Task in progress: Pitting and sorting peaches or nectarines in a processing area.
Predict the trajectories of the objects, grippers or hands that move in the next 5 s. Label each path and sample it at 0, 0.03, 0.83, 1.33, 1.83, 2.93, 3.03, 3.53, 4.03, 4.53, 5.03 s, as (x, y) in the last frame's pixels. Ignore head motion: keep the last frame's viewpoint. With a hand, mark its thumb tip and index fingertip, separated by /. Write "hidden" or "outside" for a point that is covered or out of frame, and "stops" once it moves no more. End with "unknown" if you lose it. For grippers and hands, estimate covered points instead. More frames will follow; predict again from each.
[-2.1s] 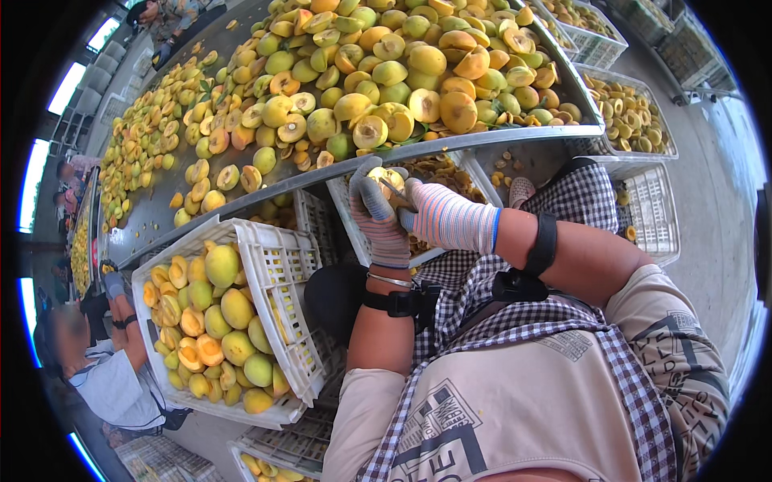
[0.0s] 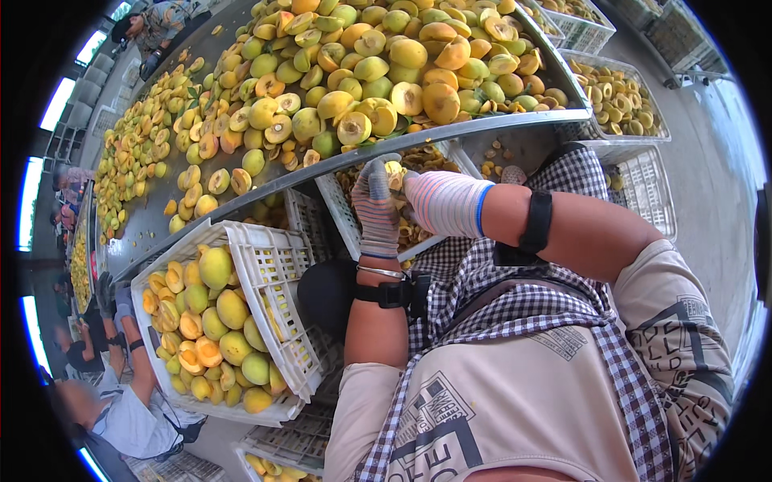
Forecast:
pitting knife with wooden handle: (407, 181) (407, 181) (425, 180) (437, 180) (609, 139) (580, 234) (597, 234) (644, 183) (592, 145) (516, 189) (400, 172)
greenish-yellow peach half: (393, 176) (394, 178) (583, 104) (698, 188) (698, 188) (594, 242) (588, 245) (601, 231) (601, 231) hidden hidden
orange-yellow peach half: (452, 53) (452, 53) (452, 53) (452, 53) (452, 53) (452, 53) (452, 53) (452, 53) (443, 49) (344, 160) (357, 180)
left hand: (385, 170)/(385, 161) (380, 167)/(386, 162) (591, 136)/(557, 62) (435, 179)/(422, 178) (386, 191)/(380, 172) (450, 227)/(454, 214) (448, 220)/(450, 207) (455, 90)/(445, 64) (447, 65)/(417, 43) (305, 159)/(346, 132) (308, 182)/(350, 150)
right hand: (428, 211)/(426, 195) (433, 208)/(430, 190) (447, 211)/(443, 201) (455, 217)/(453, 210) (605, 156)/(594, 152) (578, 241)/(580, 240) (590, 234)/(591, 238) (650, 171)/(640, 174) (592, 149)/(573, 156) (520, 191)/(506, 190) (398, 189)/(417, 164)

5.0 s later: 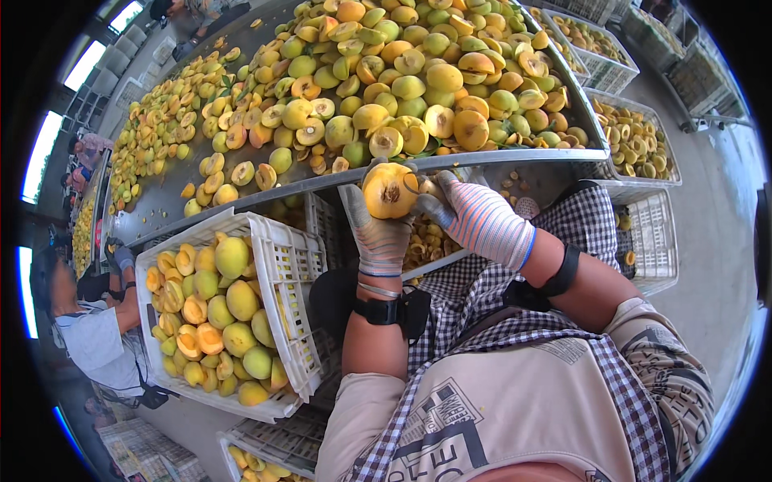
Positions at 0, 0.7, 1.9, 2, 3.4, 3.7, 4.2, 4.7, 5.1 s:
pitting knife with wooden handle: (428, 188) (406, 192) (406, 192) (407, 192) (405, 196) (403, 203) (405, 204) stops
left hand: (343, 186)/(384, 162) (357, 195)/(370, 166) (356, 195)/(365, 166) (356, 197)/(365, 167) (374, 198)/(370, 167) (360, 188)/(378, 165) (365, 185)/(388, 165) (373, 185)/(379, 164) (388, 197)/(372, 164)
right hand: (426, 203)/(443, 183) (408, 208)/(424, 194) (397, 205)/(410, 195) (397, 206)/(410, 198) (402, 219)/(413, 207) (404, 222)/(419, 205) (421, 226)/(422, 212) (407, 227)/(418, 207) (406, 227)/(412, 212)

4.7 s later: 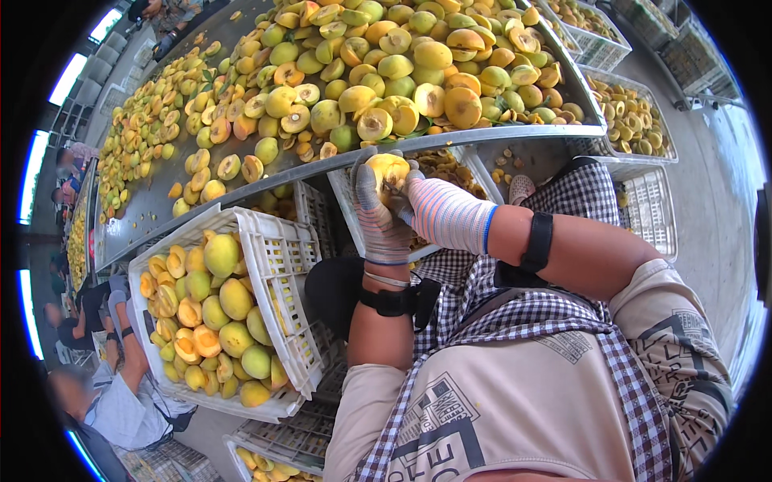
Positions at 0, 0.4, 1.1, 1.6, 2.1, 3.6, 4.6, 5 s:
pitting knife with wooden handle: (397, 192) (401, 191) (437, 200) (406, 187) (430, 205) (407, 184) (414, 177) (422, 172)
orange-yellow peach half: (387, 175) (376, 175) (388, 176) (380, 174) (384, 172) (390, 167) (370, 179) (383, 177)
left hand: (360, 172)/(365, 149) (376, 184)/(357, 149) (382, 185)/(380, 148) (380, 187)/(368, 150) (378, 192)/(372, 143) (377, 170)/(370, 146) (389, 165)/(364, 152) (402, 166)/(379, 158)
right hand: (399, 215)/(410, 193) (398, 215)/(404, 199) (409, 184)/(420, 207) (392, 193)/(398, 205) (399, 178)/(418, 211) (404, 211)/(416, 190) (405, 178)/(396, 179) (430, 200)/(422, 181)

